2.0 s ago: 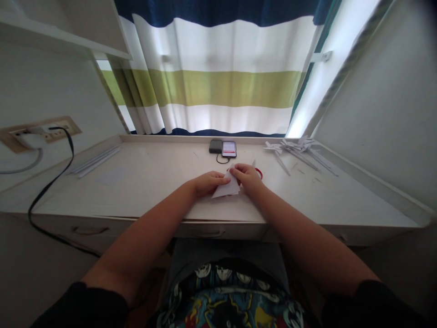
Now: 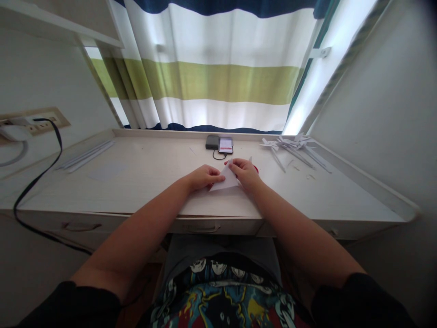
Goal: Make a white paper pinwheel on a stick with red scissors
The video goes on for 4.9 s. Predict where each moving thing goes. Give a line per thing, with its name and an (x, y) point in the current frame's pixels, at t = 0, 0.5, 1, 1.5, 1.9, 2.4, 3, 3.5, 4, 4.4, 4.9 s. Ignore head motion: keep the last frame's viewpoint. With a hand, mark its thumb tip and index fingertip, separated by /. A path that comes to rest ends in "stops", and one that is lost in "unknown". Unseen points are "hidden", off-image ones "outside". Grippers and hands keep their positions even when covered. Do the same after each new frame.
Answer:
folded white paper triangle: (227, 179) (230, 175) (224, 180) (225, 175) (226, 174) (215, 163) (219, 165) (222, 163) (224, 165) (226, 163) (229, 163)
left hand: (227, 179)/(217, 184) (225, 186)/(224, 187) (231, 174)/(231, 182) (235, 184)/(234, 184) (237, 184)/(234, 183) (227, 170)/(225, 168) (223, 168)/(226, 181) (221, 180)/(223, 183) (221, 179)/(223, 183) (222, 176)/(220, 181) (222, 168)/(220, 180)
right hand: (228, 165)/(225, 164) (231, 161)/(229, 161) (227, 162)/(224, 164) (226, 160)/(223, 163) (228, 159)/(225, 163) (224, 169)/(226, 174) (224, 168)/(225, 166) (228, 165)/(228, 165) (230, 164)/(228, 165) (232, 161)/(230, 162) (236, 158)/(234, 159)

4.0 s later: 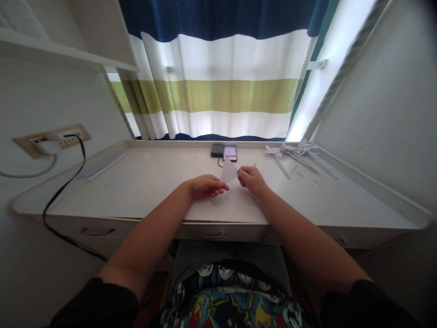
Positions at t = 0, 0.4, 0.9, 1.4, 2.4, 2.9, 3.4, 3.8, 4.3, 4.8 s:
folded white paper triangle: (229, 172) (231, 170) (234, 170) (230, 171) (232, 168) (231, 168) (227, 171) (223, 181) (220, 181) (220, 181)
left hand: (226, 186)/(228, 189) (227, 183)/(225, 188) (227, 175)/(225, 186) (230, 182)/(223, 187) (226, 182)/(220, 186) (226, 183)/(219, 186) (228, 177)/(222, 181) (223, 168)/(220, 175) (217, 163)/(214, 171) (214, 163)/(215, 165)
right hand: (234, 171)/(233, 173) (237, 169)/(235, 170) (240, 166)/(238, 166) (236, 169)/(234, 170) (239, 166)/(236, 167) (238, 167)/(236, 167) (232, 172)/(230, 173) (230, 174)/(228, 176) (226, 177)/(225, 178) (225, 178)/(224, 179)

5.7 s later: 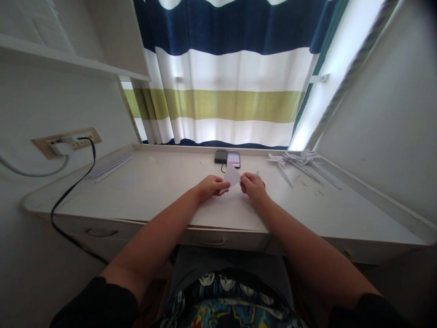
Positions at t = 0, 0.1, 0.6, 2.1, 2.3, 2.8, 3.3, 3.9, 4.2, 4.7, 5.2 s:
folded white paper triangle: (232, 177) (236, 174) (229, 180) (240, 188) (240, 188) (238, 189) (237, 193) (242, 186) (241, 186) (241, 184) (239, 183)
right hand: (239, 176)/(236, 176) (242, 174)/(239, 174) (236, 179)/(233, 179) (246, 171)/(244, 171) (244, 172)/(241, 173) (236, 178)/(233, 179) (253, 168)/(249, 168) (243, 173)/(241, 173) unknown

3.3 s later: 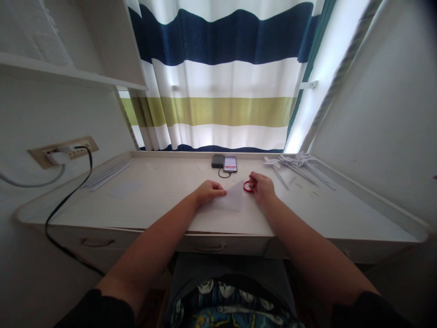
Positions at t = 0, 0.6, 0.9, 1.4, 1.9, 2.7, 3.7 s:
folded white paper triangle: (234, 197) (239, 190) (238, 190) (238, 188) (236, 187) (232, 183) (229, 188)
left hand: (228, 194)/(223, 195) (228, 193)/(224, 196) (227, 191)/(222, 194) (224, 187)/(220, 191) (222, 185)/(219, 187) (224, 185)/(223, 180) (226, 187)/(224, 187)
right hand: (249, 172)/(246, 172) (240, 177)/(238, 177) unknown

